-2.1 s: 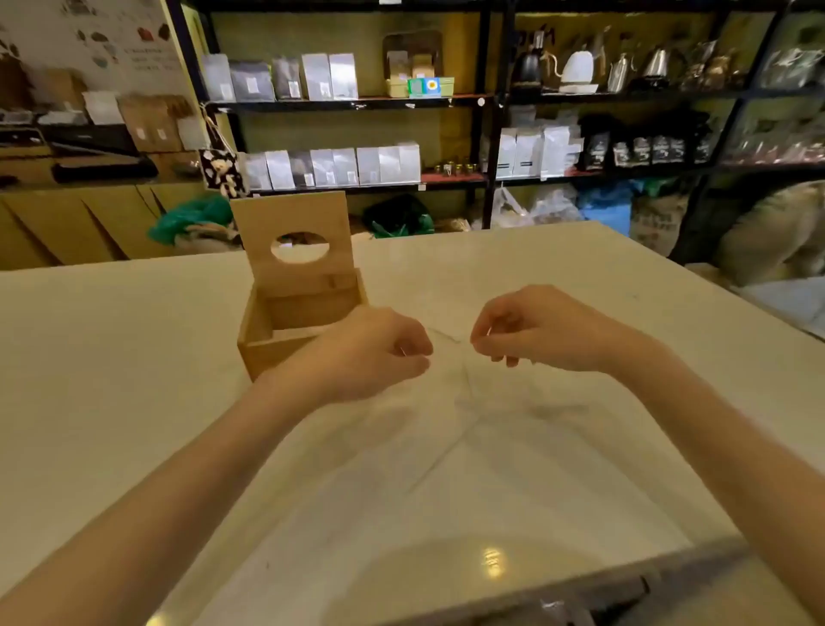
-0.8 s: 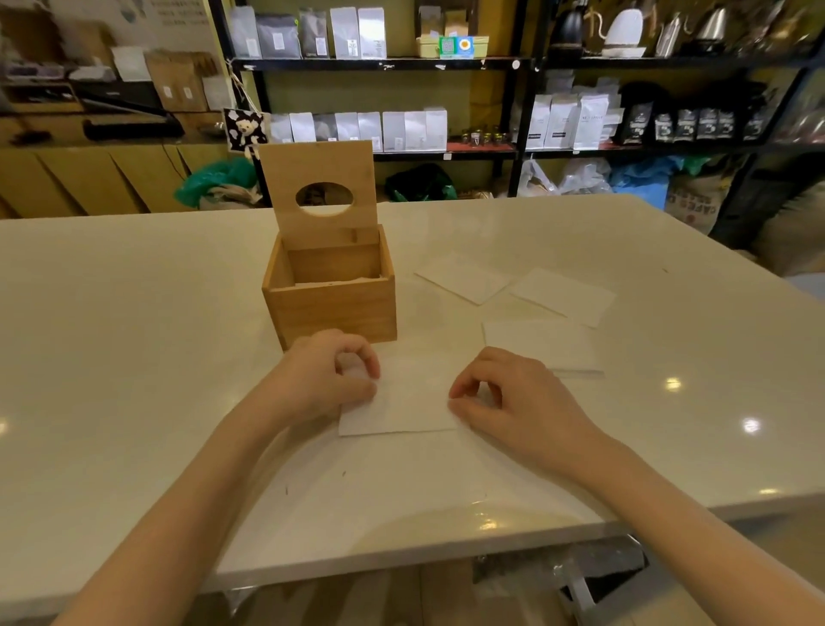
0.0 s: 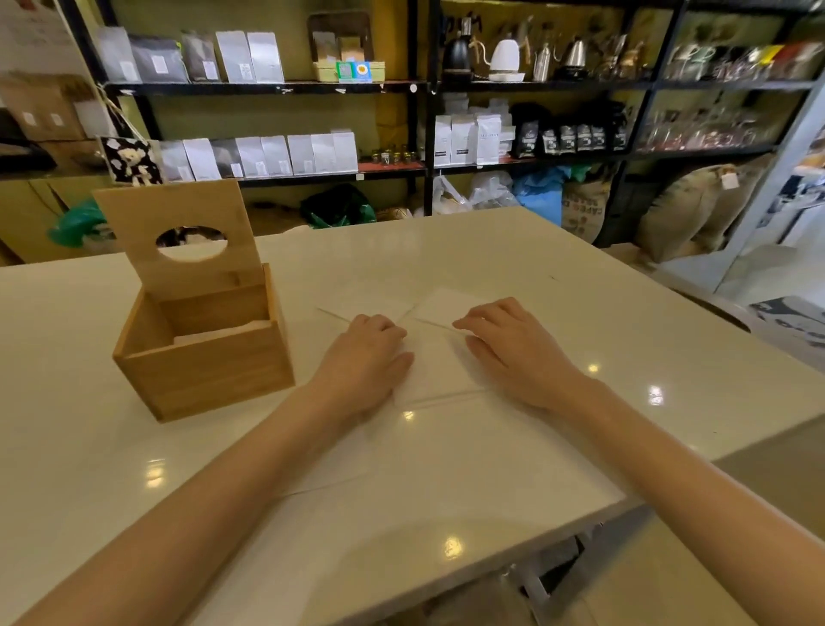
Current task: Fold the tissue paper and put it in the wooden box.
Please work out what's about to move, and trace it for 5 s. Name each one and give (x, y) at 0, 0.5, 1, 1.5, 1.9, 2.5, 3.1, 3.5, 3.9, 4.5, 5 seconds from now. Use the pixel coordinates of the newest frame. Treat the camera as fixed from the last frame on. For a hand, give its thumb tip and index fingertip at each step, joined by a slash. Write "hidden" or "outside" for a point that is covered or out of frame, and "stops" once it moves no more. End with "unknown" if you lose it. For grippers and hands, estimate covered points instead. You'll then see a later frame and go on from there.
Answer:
white folded tissue: (441, 370) (433, 377) (316, 387) (293, 447) (306, 439) (306, 459) (306, 459) (306, 459) (306, 459) (306, 459) hidden
white folded tissue: (447, 308) (447, 308) (447, 308) (447, 308) (447, 308) (457, 314) (463, 318) (457, 316) (384, 321) (303, 427) (315, 440)
left hand: (410, 347)/(405, 329) (406, 349)/(404, 344) (271, 355)/(249, 333) (252, 451)/(250, 420) (263, 448)/(257, 423) (410, 305)/(417, 291) (440, 299)/(449, 280) (429, 288)/(429, 287) (352, 305)/(340, 255) (269, 432)/(267, 407) (290, 438)/(271, 428)
right hand: (470, 333)/(457, 327) (462, 355)/(455, 349) (357, 360)/(364, 314) (336, 420)/(330, 415) (347, 418)/(340, 418) (441, 297)/(429, 285) (486, 306)/(486, 300) (472, 302)/(476, 286) (420, 308)/(411, 298) (326, 414)/(318, 404) (326, 426)/(324, 419)

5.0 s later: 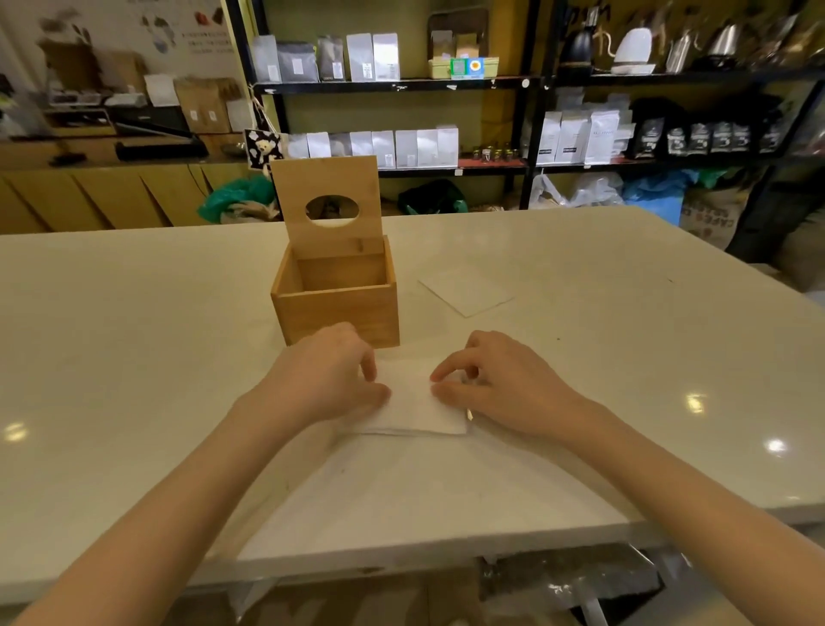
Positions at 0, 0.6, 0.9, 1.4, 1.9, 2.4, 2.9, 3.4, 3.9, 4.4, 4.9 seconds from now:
white folded tissue: (410, 398) (399, 413) (399, 413) (399, 413) (399, 413) hidden hidden hidden hidden hidden hidden
white folded tissue: (467, 289) (467, 289) (468, 292) (495, 252) (409, 355) (400, 396) (403, 395) (397, 389) (335, 263) (342, 283) (343, 295)
left hand: (397, 385)/(380, 375) (474, 258)/(490, 233) (460, 276)/(468, 269) (482, 223)/(489, 188) (375, 327)/(368, 294) (368, 368)/(365, 335) (376, 373)/(383, 336) (372, 366)/(371, 353) (304, 241)/(301, 244) (314, 273)/(309, 281) (300, 282)/(300, 284)
right hand: (431, 379)/(427, 375) (494, 271)/(507, 274) (499, 279)/(497, 284) (525, 239)/(529, 215) (446, 334)/(446, 301) (437, 375)/(435, 344) (434, 376)/(430, 350) (431, 361)/(423, 341) (367, 240)/(371, 233) (369, 263)/(368, 269) (382, 263)/(380, 271)

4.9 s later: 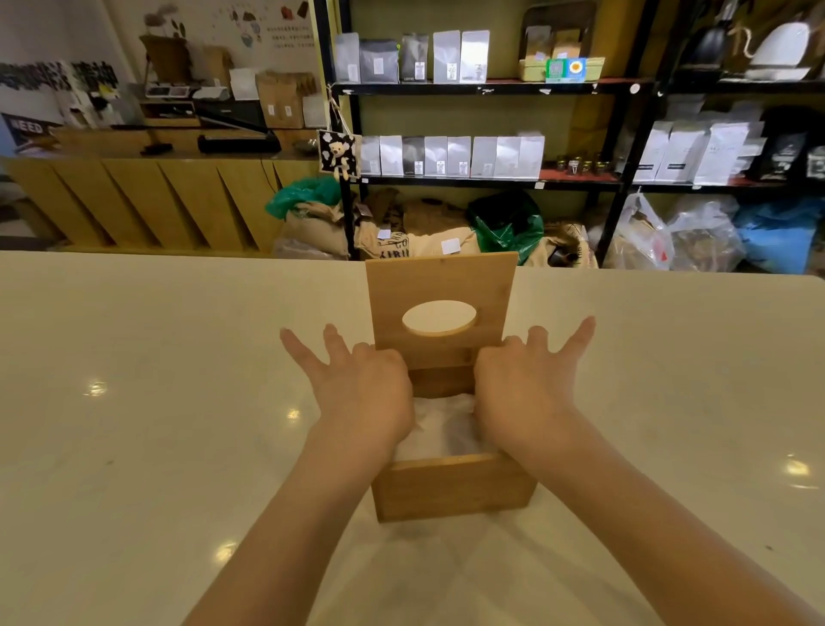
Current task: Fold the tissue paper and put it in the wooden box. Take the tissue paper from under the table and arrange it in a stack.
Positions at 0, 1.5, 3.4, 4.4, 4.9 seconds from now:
left hand: (383, 390)/(383, 391) (418, 362)/(410, 448) outside unknown
right hand: (495, 379)/(492, 389) (482, 352)/(468, 442) outside outside/(495, 599) unknown

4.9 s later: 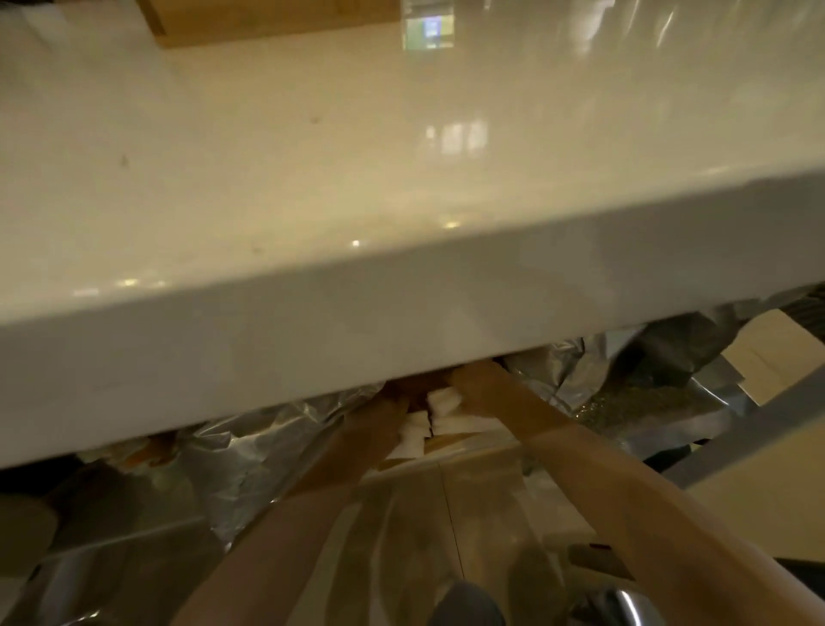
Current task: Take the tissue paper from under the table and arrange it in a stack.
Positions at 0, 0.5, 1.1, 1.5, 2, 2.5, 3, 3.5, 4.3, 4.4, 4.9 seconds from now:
stack of white tissues: hidden (401, 555) hidden (205, 68) (287, 13) (281, 70) stops
stack of white tissues: (481, 434) (555, 500) hidden hidden outside outside outside outside hidden outside outside

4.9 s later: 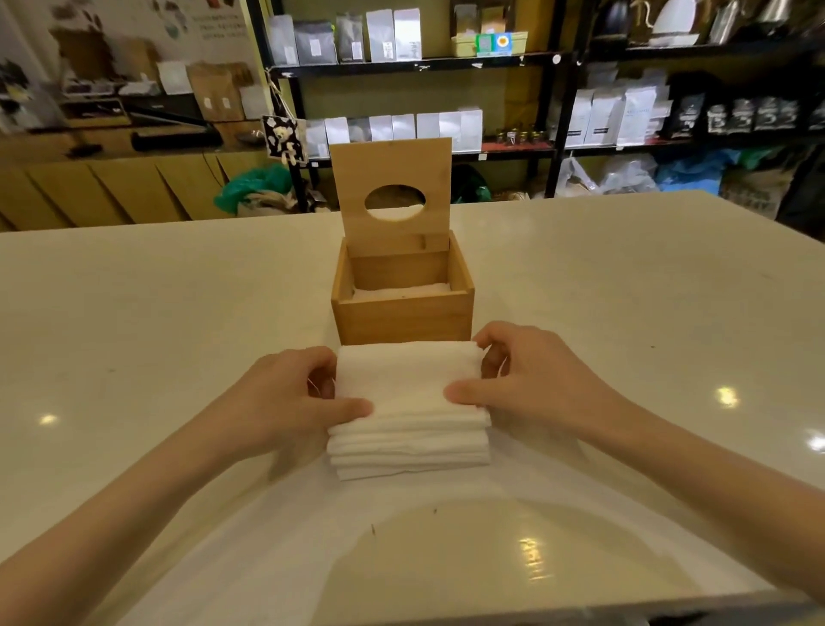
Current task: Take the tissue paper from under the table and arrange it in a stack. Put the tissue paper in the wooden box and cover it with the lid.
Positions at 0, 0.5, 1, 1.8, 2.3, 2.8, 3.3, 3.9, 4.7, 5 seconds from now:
stack of white tissues: (412, 467) (412, 467) (421, 481) (399, 283) (410, 302) hidden hidden hidden hidden hidden
stack of white tissues: (410, 394) (410, 393) (413, 415) (394, 189) (405, 230) (403, 263) (400, 266) (399, 256) (402, 274) (399, 271)
left hand: (375, 399)/(357, 382) (380, 398)/(366, 354) (383, 432)/(381, 389) (368, 202)/(368, 222) (373, 240)/(357, 236) (380, 275)/(363, 286) (379, 279)/(355, 275) (387, 271)/(380, 251) (389, 302)/(374, 273) (357, 293)/(356, 282)
right hand: (440, 387)/(462, 358) (441, 395)/(460, 374) (443, 408)/(448, 386) (428, 227)/(432, 234) (431, 237)/(436, 237) (429, 260)/(439, 273) (425, 267)/(448, 262) (425, 255)/(418, 251) (436, 296)/(436, 282) (435, 291)/(437, 286)

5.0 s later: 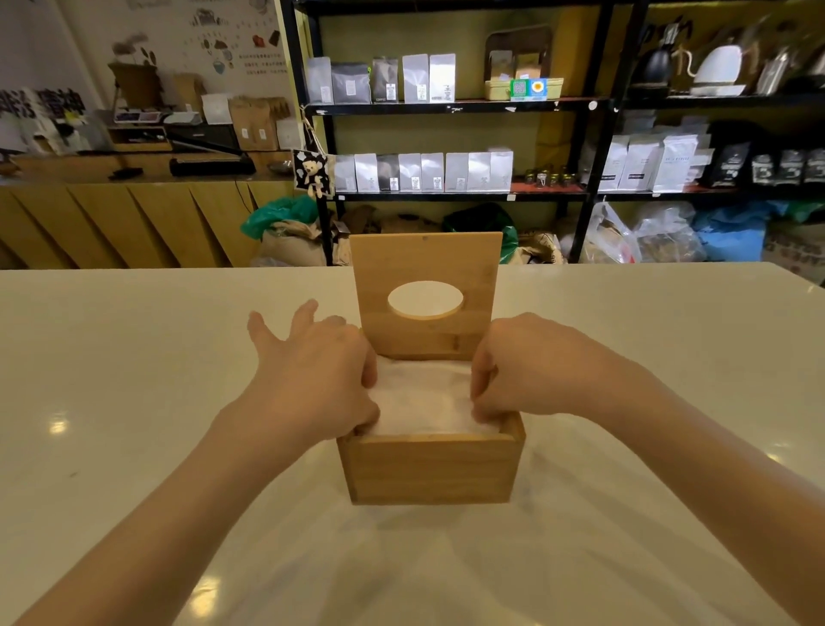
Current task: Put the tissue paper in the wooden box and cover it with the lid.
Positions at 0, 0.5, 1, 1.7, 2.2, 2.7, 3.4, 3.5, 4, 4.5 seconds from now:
stack of white tissues: (425, 399) (441, 401) (431, 399) (430, 403) (430, 403) (430, 403) (430, 403) (428, 400) (421, 387) (416, 378)
wooden box lid with oval hole: (425, 297) (425, 297) (425, 297) (425, 297) (427, 357) (429, 376) stops
left hand: (371, 401)/(371, 382) (426, 396)/(415, 372) (432, 409)/(422, 374) (430, 328)/(392, 215) (414, 472)/(399, 359) (399, 492)/(390, 410) (420, 401)/(411, 310) (434, 397)/(402, 290) (439, 425)/(384, 313) (440, 427)/(387, 312)
right hand: (468, 411)/(469, 399) (433, 350)/(446, 354) (427, 405)/(439, 380) (444, 304)/(457, 197) (485, 453)/(475, 349) (480, 480)/(474, 399) (447, 352)/(429, 352) (417, 363)/(406, 364) (405, 384)/(395, 387) (408, 368)/(390, 358)

